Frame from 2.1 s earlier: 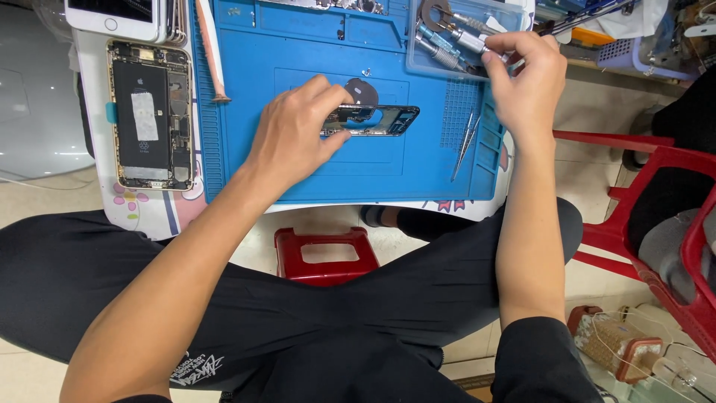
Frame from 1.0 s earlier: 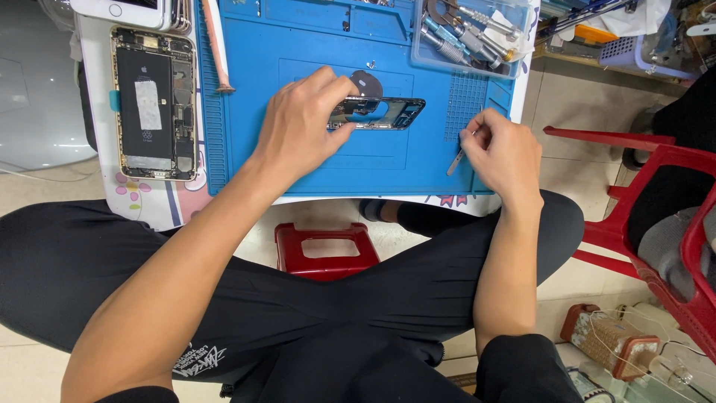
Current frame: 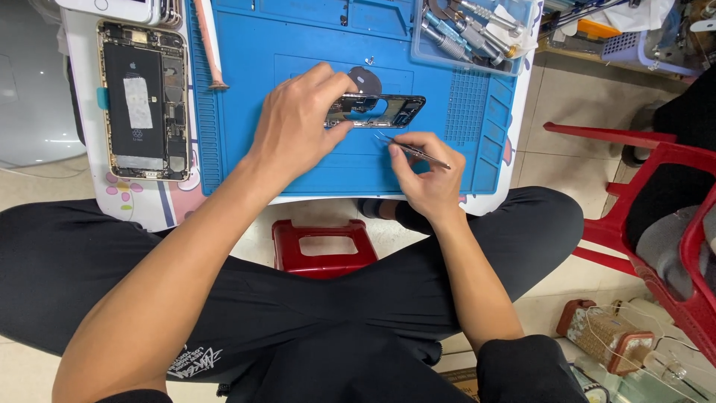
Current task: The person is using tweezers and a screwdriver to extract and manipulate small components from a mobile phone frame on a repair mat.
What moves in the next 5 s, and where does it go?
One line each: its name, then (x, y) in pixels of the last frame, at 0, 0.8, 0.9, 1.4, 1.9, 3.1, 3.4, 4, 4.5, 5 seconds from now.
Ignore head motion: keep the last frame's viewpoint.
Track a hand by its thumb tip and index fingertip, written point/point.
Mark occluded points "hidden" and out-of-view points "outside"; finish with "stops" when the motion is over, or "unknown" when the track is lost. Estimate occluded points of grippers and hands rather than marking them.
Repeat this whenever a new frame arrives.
metal tweezers: (415, 152) (406, 150) (406, 150) (405, 150) (411, 150) (408, 150) (476, 149) (482, 141) (402, 167) (387, 163)
right hand: (395, 146)/(398, 140) (392, 143)/(388, 140) (392, 144)/(388, 141) (392, 144)/(389, 141) (395, 145)/(396, 139) (391, 144)/(392, 139) (457, 135)/(458, 134) (465, 131)/(465, 127) (384, 153)/(384, 152) (375, 148)/(371, 146)

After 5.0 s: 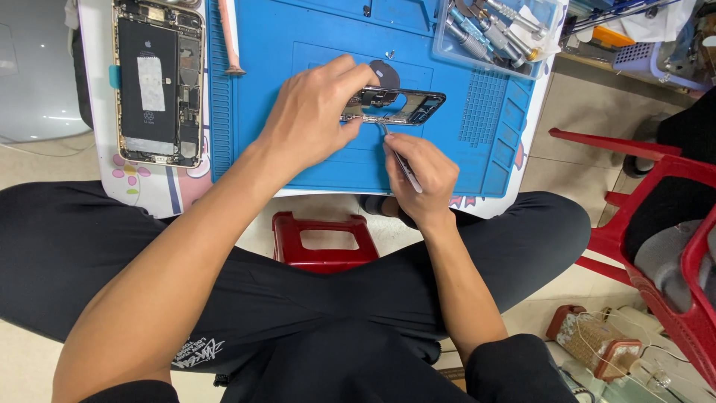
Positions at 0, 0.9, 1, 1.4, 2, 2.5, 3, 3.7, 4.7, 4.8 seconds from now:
metal tweezers: (402, 161) (425, 184) (460, 182) (518, 72) outside (509, 60) (537, 114) (525, 112) stops
small silver metal bracket: (378, 120) (392, 132) (425, 125) hidden hidden hidden hidden hidden hidden hidden
left hand: (356, 118)/(368, 86) (358, 118)/(371, 83) (358, 119)/(370, 84) (356, 119)/(370, 85) (358, 119)/(370, 84) (359, 119)/(375, 84) (354, 118)/(368, 81) (351, 116)/(369, 88) (357, 113)/(387, 74) (356, 112)/(387, 81)
right hand: (390, 146)/(386, 143) (407, 159)/(405, 159) (436, 152)/(438, 150) (483, 53)/(480, 51) (404, 1)/outside (487, 44)/(482, 43) (535, 106)/(524, 101) (507, 108)/(524, 80) (525, 35)/(528, 37) (516, 36)/(518, 36)

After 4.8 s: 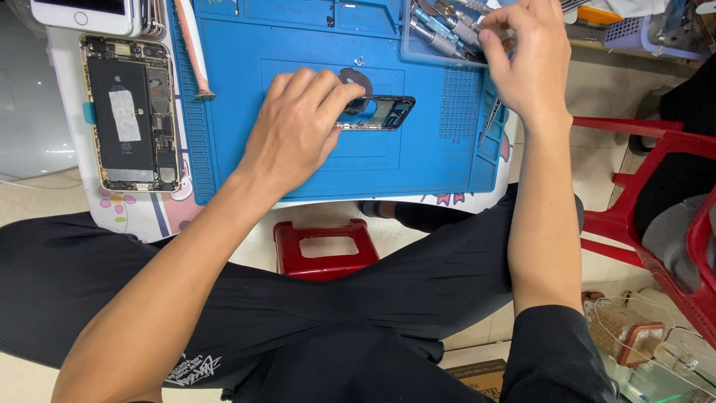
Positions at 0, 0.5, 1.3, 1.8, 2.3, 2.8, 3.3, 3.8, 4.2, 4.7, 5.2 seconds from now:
silver precision screwdriver: (467, 34) (470, 35) (408, 120) (398, 106) (397, 104) (397, 104) (375, 101) (383, 104) (375, 104) stops
left hand: (333, 123)/(357, 90) (347, 127)/(363, 92) stops
right hand: (487, 31)/(489, 31) (480, 47)/(485, 46) (390, 121)/(398, 122) (384, 98)/(394, 105) (383, 96)/(393, 104) (384, 95)/(393, 103) (378, 88)/(374, 92) (382, 98)/(375, 87) (388, 98)/(369, 90) (397, 96)/(380, 86) (391, 95)/(375, 87)

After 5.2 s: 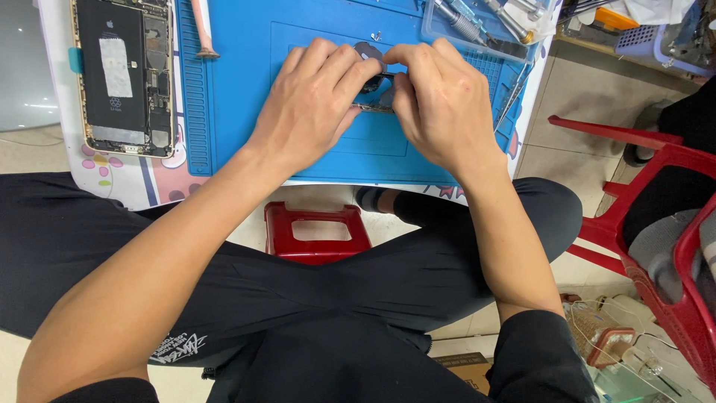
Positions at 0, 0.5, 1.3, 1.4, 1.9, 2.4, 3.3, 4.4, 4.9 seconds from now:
metal tweezers: (511, 97) (511, 97) (511, 97) (511, 97) (511, 97) (511, 97) (511, 97) (449, 132) (434, 127)
silver precision screwdriver: (394, 82) (401, 86) (398, 93) (401, 92) (461, 77) (551, 14) (510, 16) (500, 18) (500, 18)
right hand: (410, 72)/(394, 62) (388, 73)/(389, 51) (395, 89)/(395, 83) (398, 90)/(396, 84) (449, 72)/(461, 65) (552, 10)/(564, 19) (529, 29)/(522, 31) (424, 127)/(426, 122) (414, 122)/(412, 123)

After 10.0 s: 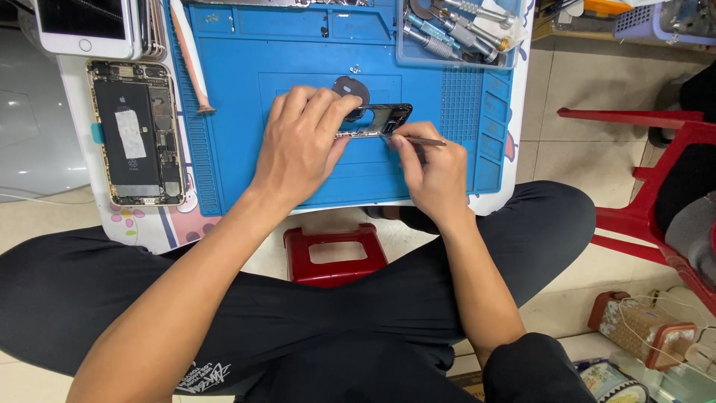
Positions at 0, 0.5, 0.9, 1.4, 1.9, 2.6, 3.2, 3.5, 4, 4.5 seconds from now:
metal tweezers: (416, 140) (420, 138) (415, 139) (415, 142) (410, 157) (464, 144) (487, 128) (510, 126) (456, 159) (456, 159)
right hand: (398, 136)/(394, 139) (400, 137)/(397, 137) (399, 138)/(396, 139) (399, 138)/(395, 139) (395, 148)/(394, 142) (441, 140)/(435, 151) (468, 122)/(462, 125) (488, 118)/(483, 122) (464, 167)/(449, 154) (508, 41)/(505, 38)

